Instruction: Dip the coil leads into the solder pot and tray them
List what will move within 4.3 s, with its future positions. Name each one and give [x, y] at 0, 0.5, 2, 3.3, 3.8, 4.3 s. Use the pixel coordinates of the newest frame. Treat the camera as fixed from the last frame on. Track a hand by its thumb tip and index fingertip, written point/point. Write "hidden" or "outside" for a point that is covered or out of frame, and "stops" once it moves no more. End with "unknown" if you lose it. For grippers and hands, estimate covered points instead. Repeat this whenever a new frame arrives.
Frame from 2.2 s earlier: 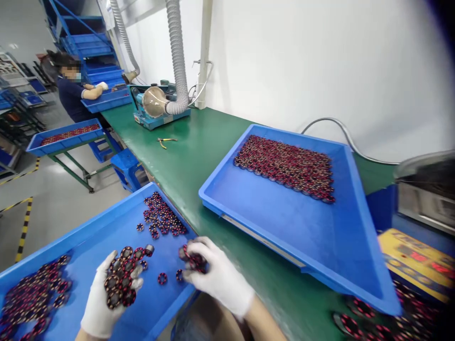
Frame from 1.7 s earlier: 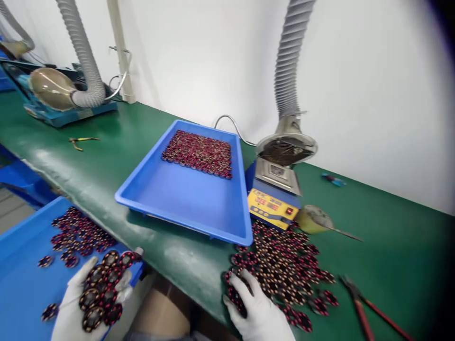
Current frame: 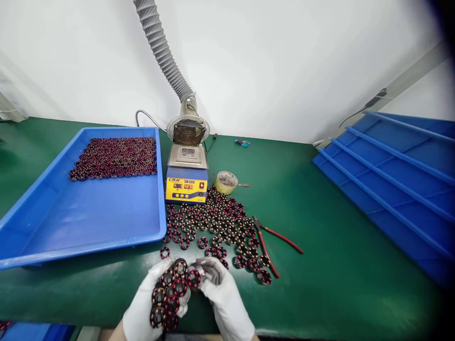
handful of red wound coils: [171, 294] [188, 287] hidden hidden hidden hidden
left hand: [174, 260]/[179, 270] [198, 297]/[197, 292] outside outside outside outside
right hand: [195, 279]/[202, 266] [218, 287]/[214, 278] outside outside outside outside

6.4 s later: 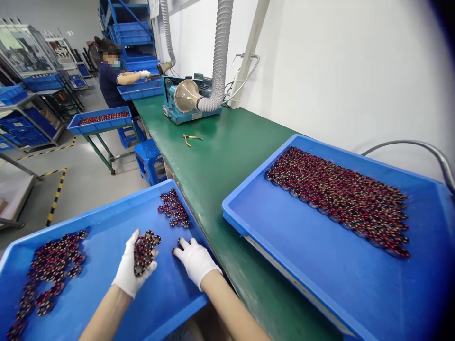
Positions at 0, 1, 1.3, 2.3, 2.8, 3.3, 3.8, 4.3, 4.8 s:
handful of red wound coils: [145, 252] [153, 249] [273, 308] hidden hidden hidden hidden hidden hidden
handful of red wound coils: [181, 248] [197, 282] outside outside hidden hidden hidden hidden hidden
handful of red wound coils: [173, 208] [173, 208] [173, 208] [173, 208] [175, 209] [183, 228] [174, 233] stops
left hand: [141, 231]/[148, 238] [176, 250]/[174, 240] [295, 327]/[280, 303] outside [173, 207]/[169, 201] [181, 217]/[180, 212] [172, 254]/[170, 228] [175, 245]/[173, 231] [172, 243]/[172, 233]
right hand: [188, 264]/[175, 252] [195, 308]/[194, 288] outside unknown

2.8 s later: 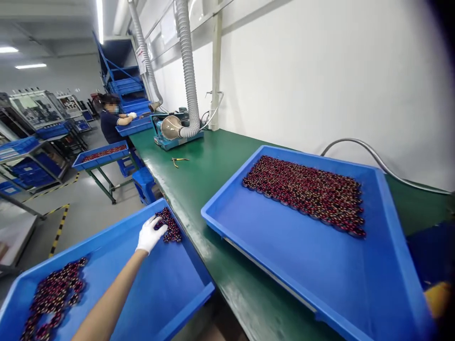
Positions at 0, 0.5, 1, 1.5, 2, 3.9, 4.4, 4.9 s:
handful of red wound coils: [169, 225] [178, 244] [169, 249] [170, 248] [169, 250] outside hidden hidden
left hand: [167, 224]/[163, 218] [175, 233]/[173, 228] [169, 271]/[165, 244] [171, 261]/[168, 247] [168, 260]/[168, 249] outside outside [179, 249]/[177, 236]

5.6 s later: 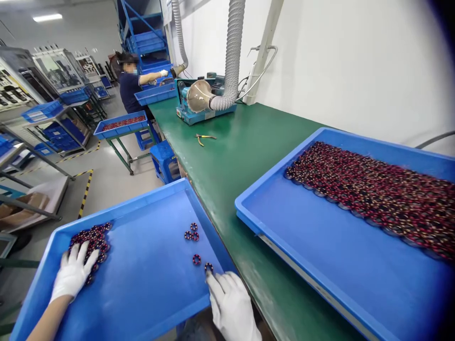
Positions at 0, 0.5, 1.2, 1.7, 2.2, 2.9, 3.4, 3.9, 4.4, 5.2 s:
pile of red wound coils: [89, 246] [128, 264] [136, 267] [141, 272] [142, 266] [143, 258] [146, 257] [158, 257] [169, 253] [169, 249]
left hand: [82, 263]/[95, 253] [117, 257]/[114, 244] [83, 329]/[77, 313] [119, 287]/[117, 274] unknown
right hand: [215, 289]/[205, 277] [213, 291]/[207, 280] [215, 295]/[207, 283] [216, 296]/[207, 284] [215, 295]/[208, 282] [215, 290]/[207, 277] [206, 271]/[199, 257] [200, 268]/[196, 254] [187, 286]/[185, 253] [183, 295]/[175, 255]

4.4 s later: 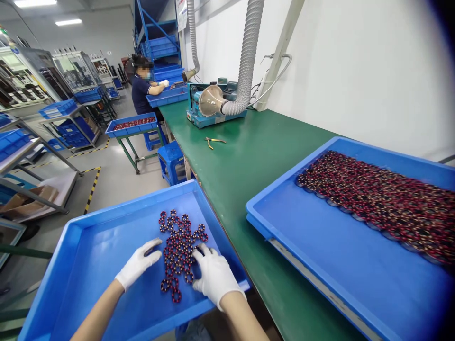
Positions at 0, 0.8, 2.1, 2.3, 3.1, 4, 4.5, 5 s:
pile of red wound coils: [178, 250] [178, 247] [181, 239] stops
handful of red wound coils: hidden hidden [189, 266] [192, 265] [232, 258] outside hidden hidden
handful of red wound coils: hidden hidden [175, 259] [176, 256] [178, 251] outside hidden hidden
left hand: [160, 252]/[162, 241] [162, 276]/[168, 249] [179, 268]/[183, 263] [179, 265]/[182, 264] [180, 253]/[183, 252] outside outside [166, 276]/[170, 269]
right hand: [194, 285]/[192, 252] [189, 293]/[182, 253] [198, 267]/[189, 263] [198, 271]/[190, 264] [248, 274]/[238, 249] unknown

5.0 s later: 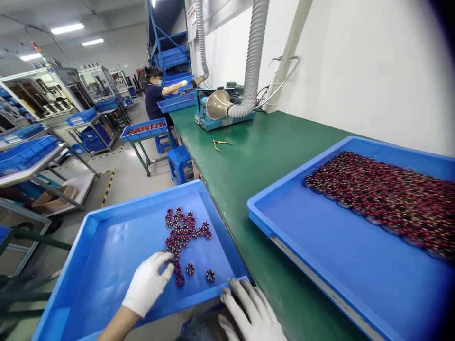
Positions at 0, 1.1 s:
left hand: [170, 265]/[175, 260] [159, 275]/[167, 261]
right hand: [228, 318]/[221, 293] [218, 293]/[211, 277]

